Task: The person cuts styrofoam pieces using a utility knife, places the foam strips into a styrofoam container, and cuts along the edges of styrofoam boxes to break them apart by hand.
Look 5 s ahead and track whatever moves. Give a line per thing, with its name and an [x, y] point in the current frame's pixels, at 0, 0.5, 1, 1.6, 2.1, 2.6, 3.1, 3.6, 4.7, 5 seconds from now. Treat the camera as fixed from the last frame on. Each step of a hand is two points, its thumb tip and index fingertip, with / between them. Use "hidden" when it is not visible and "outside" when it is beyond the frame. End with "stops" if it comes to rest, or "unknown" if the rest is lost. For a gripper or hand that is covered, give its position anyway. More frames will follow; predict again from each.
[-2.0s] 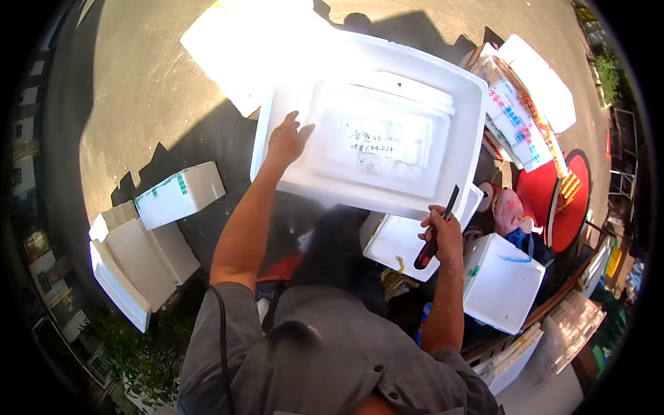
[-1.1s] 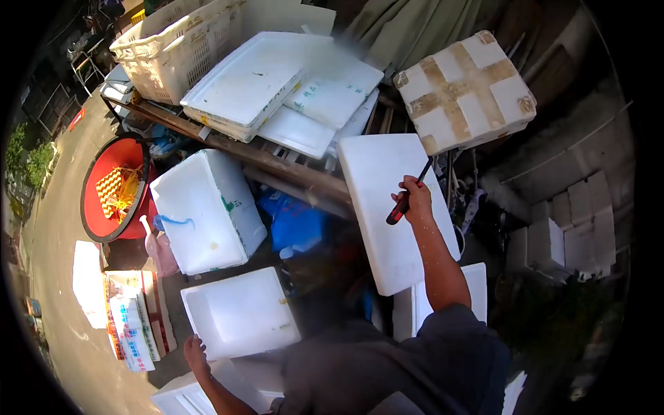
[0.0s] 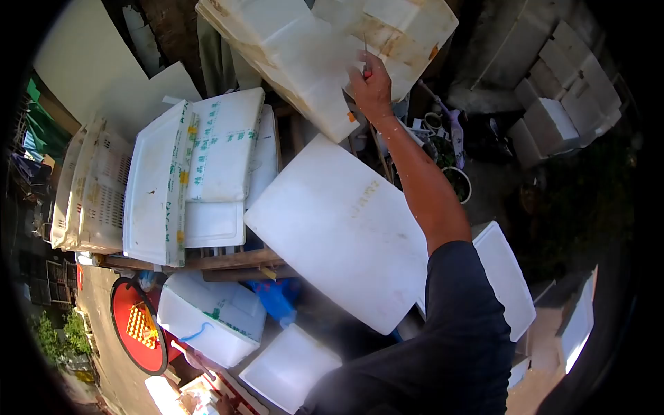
red and black utility knife: [367, 68] [381, 40] [392, 16] [416, 106] [426, 190] [469, 278] [482, 368] [470, 387] [475, 412] outside
shallow taped styrofoam box: [285, 57] [242, 118] [242, 118] [242, 118] [242, 118] [242, 118] [242, 118] [242, 118] hidden hidden
stained styrofoam box with orange label: [399, 36] [367, 52] [366, 53] [371, 46] [392, 65] hidden hidden hidden hidden hidden
left hand: [224, 393]/[221, 394] [223, 387]/[225, 384] [215, 392]/[218, 390] [231, 400]/[236, 400] [228, 393]/[233, 395] [239, 382]/[242, 383] [269, 398]/[268, 395] [299, 399]/[299, 395] [385, 408]/[382, 405] [378, 413]/[377, 412]
right hand: [346, 66]/[361, 54] [396, 41]/[422, 37] [394, 18]/outside [426, 21]/[437, 10] [416, 186]/[420, 181] [461, 284]/[466, 277] [473, 372]/[481, 366] [463, 389]/[468, 382] [471, 410]/[473, 404] [475, 412]/[477, 407]

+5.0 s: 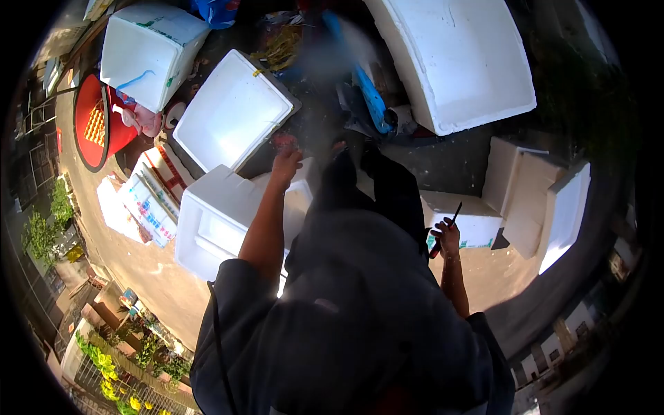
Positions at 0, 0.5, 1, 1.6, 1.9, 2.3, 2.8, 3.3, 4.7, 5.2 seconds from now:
red and black utility knife: [444, 233] [448, 228] [447, 219] [456, 197] [466, 192] [473, 197] [508, 205] [518, 196] [560, 1] hidden
left hand: [299, 151]/[300, 153] [293, 159]/[294, 157] [286, 168]/[288, 167] [312, 161]/[312, 162] [305, 149]/[309, 154] [316, 145]/[317, 147] [375, 162]/[366, 164] [409, 141]/[403, 144] outside unknown
right hand: [440, 223]/[443, 218] [444, 213]/[448, 206] [442, 198]/[443, 193] [449, 178]/[449, 174] [458, 181]/[460, 177] [467, 185]/[468, 180] [507, 196]/[506, 192] [516, 185]/[515, 183] outside unknown

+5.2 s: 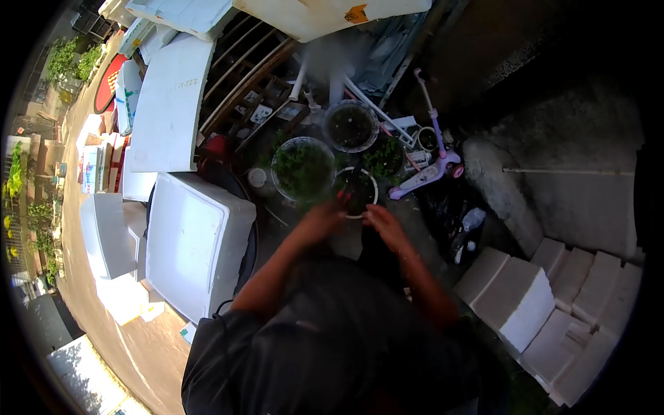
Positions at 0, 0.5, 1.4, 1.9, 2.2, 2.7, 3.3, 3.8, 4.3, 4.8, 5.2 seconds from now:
red and black utility knife: [343, 195] [291, 177] [333, 190] [332, 192] [332, 192] [333, 187] [334, 178] [351, 138] [340, 145] [321, 155] [328, 147]
bunch of white foam strips: [376, 108] [376, 108] [356, 80] [359, 79] [366, 83] [369, 90] [368, 90] [400, 103] [361, 143] [342, 152] [345, 149]
left hand: [344, 214]/[344, 211] [310, 186]/[304, 192] [348, 187]/[348, 192] [345, 189]/[345, 194] [344, 189]/[345, 194] [345, 185]/[346, 190] [345, 175]/[346, 180] [363, 139]/[362, 141] [357, 140]/[352, 144] [335, 151]/[335, 152] [342, 142]/[338, 147]
right hand: [368, 216]/[367, 208] [392, 180]/[398, 175] [334, 60]/[331, 51] [334, 56]/[330, 49] [335, 59]/[331, 54] [334, 70]/[335, 64] [356, 86]/[357, 79] [397, 104]/[398, 99] [399, 142]/[399, 138] [376, 160]/[379, 160] [374, 165]/[376, 165]

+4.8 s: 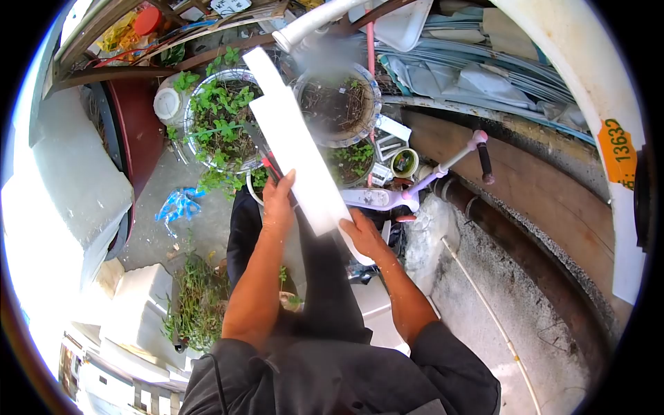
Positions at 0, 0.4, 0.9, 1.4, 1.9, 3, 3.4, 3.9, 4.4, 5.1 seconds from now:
red and black utility knife: [266, 161] [285, 153] [285, 153] [300, 165] hidden [307, 149] hidden hidden hidden hidden
bunch of white foam strips: [301, 156] [308, 152] [311, 163] [327, 170] [305, 140] [336, 147] [296, 152] [319, 158] [305, 152] [308, 147]
left hand: [292, 173]/[291, 165] [312, 166]/[300, 159] [302, 172]/[307, 167] [319, 181]/[322, 172] [298, 152]/[303, 148] [328, 164]/[330, 152] [288, 168]/[299, 158] [311, 167]/[321, 165] [299, 162]/[311, 157] [301, 154]/[310, 148]
right hand: [342, 223]/[344, 216] [333, 221]/[334, 216] [386, 201]/[383, 197] [370, 99]/[359, 103] [394, 137]/[391, 136] [373, 159]/[380, 146] [348, 119]/[346, 117] outside outside [355, 14]/[367, 0]

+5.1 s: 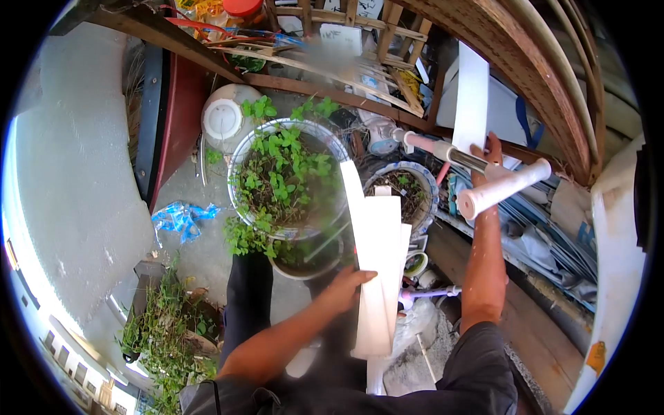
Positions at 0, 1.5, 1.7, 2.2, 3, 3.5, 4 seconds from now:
bunch of white foam strips: [379, 265] [277, 353] [229, 341] [197, 313] [209, 324] [189, 372] [63, 357]
left hand: [374, 273]/[376, 262] [243, 383]/[275, 347] [179, 358]/[217, 329] [142, 326]/[179, 302] [156, 332]/[185, 299] [154, 390]/[172, 371] unknown
right hand: [474, 145]/[487, 134] [321, 391]/[325, 369] [289, 400]/[297, 366] [290, 381]/[295, 355] [323, 366]/[329, 347] [367, 350]/[373, 333] [363, 354]/[363, 344]

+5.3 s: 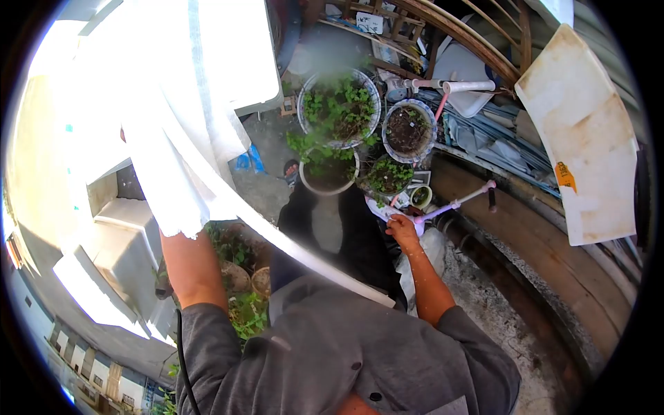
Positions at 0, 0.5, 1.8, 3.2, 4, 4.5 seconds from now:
bunch of white foam strips: [176, 130] [147, 142] [178, 129] [191, 135] [157, 99] [173, 82]
foam piece with handwriting: [369, 23] [369, 23] [369, 23] [369, 23] [369, 23] [450, 76]
left hand: [133, 124]/[147, 107] [148, 111]/[156, 99] [212, 95]/[202, 93] [214, 128]/[203, 127] [176, 124]/[165, 123] [125, 97]/[125, 92]
right hand: [389, 223]/[390, 219] [409, 182]/[409, 178] [423, 61]/[426, 59] [409, 21]/[413, 19] [423, 37]/[427, 34] [457, 101]/[464, 99]

